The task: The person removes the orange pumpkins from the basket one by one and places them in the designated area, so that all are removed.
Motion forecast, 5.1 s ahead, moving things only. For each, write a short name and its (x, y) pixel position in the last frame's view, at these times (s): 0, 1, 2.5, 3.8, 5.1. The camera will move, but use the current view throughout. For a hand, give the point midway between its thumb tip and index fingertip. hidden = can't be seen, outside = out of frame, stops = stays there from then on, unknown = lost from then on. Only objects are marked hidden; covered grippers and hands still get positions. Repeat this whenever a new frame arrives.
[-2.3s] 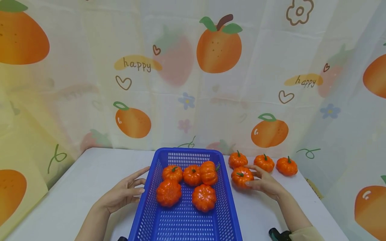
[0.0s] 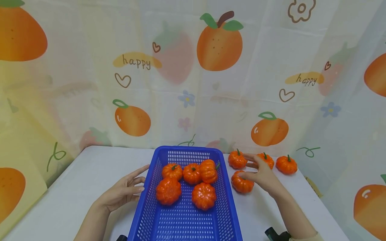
small orange pumpkin: (204, 196) (203, 196) (191, 212) (210, 173) (266, 162)
right hand: (236, 163) (194, 190) (185, 211) (209, 170) (260, 159)

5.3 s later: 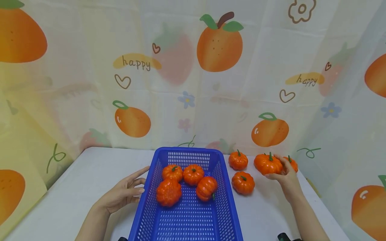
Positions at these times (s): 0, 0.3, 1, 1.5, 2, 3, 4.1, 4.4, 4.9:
small orange pumpkin: (269, 165) (272, 171) (272, 181) (272, 183) stops
right hand: (265, 162) (268, 168) (269, 179) (269, 181) (268, 182) (264, 160) (208, 170) (198, 176) (192, 185)

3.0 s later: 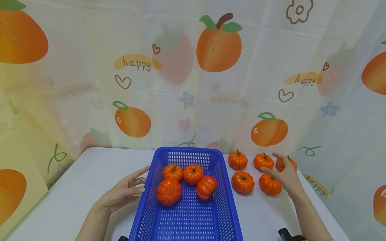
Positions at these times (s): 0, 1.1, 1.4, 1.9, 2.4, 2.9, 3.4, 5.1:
small orange pumpkin: (206, 188) (206, 188) (206, 188) (204, 188) (201, 196) (198, 201) (197, 185) (241, 153)
right hand: (263, 159) (208, 169) (198, 175) (192, 185) (191, 195) (191, 200) (190, 183) (239, 151)

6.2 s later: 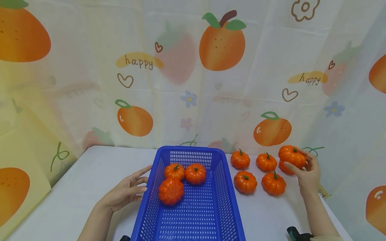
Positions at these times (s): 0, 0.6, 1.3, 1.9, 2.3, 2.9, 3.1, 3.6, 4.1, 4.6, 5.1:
small orange pumpkin: (292, 157) (302, 168) (301, 181) (299, 183) stops
right hand: (288, 154) (299, 164) (298, 178) (296, 181) (296, 182) (297, 179) (301, 174) (300, 163) (284, 146) (252, 127) (198, 132)

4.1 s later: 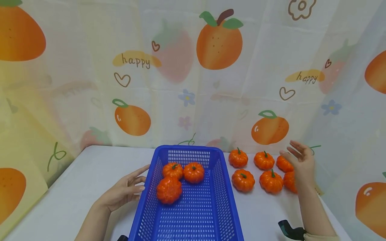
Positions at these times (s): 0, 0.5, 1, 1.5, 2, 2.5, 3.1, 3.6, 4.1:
small orange pumpkin: (169, 190) (169, 190) (169, 190) (169, 190) (169, 190) (176, 204) (176, 198) (172, 174) (180, 157)
right hand: (281, 144) (249, 126) (196, 131) (167, 154) (165, 179) (171, 198) (174, 194) (170, 172) (181, 158)

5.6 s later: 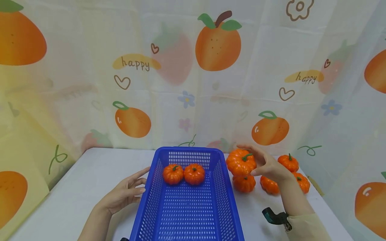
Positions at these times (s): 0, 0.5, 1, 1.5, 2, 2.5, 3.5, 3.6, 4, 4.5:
small orange pumpkin: (241, 163) (249, 179) (253, 201) (254, 214) stops
right hand: (239, 159) (249, 174) (252, 195) (253, 207) (254, 205) (256, 202) (245, 169) (239, 163) (212, 143) (192, 140)

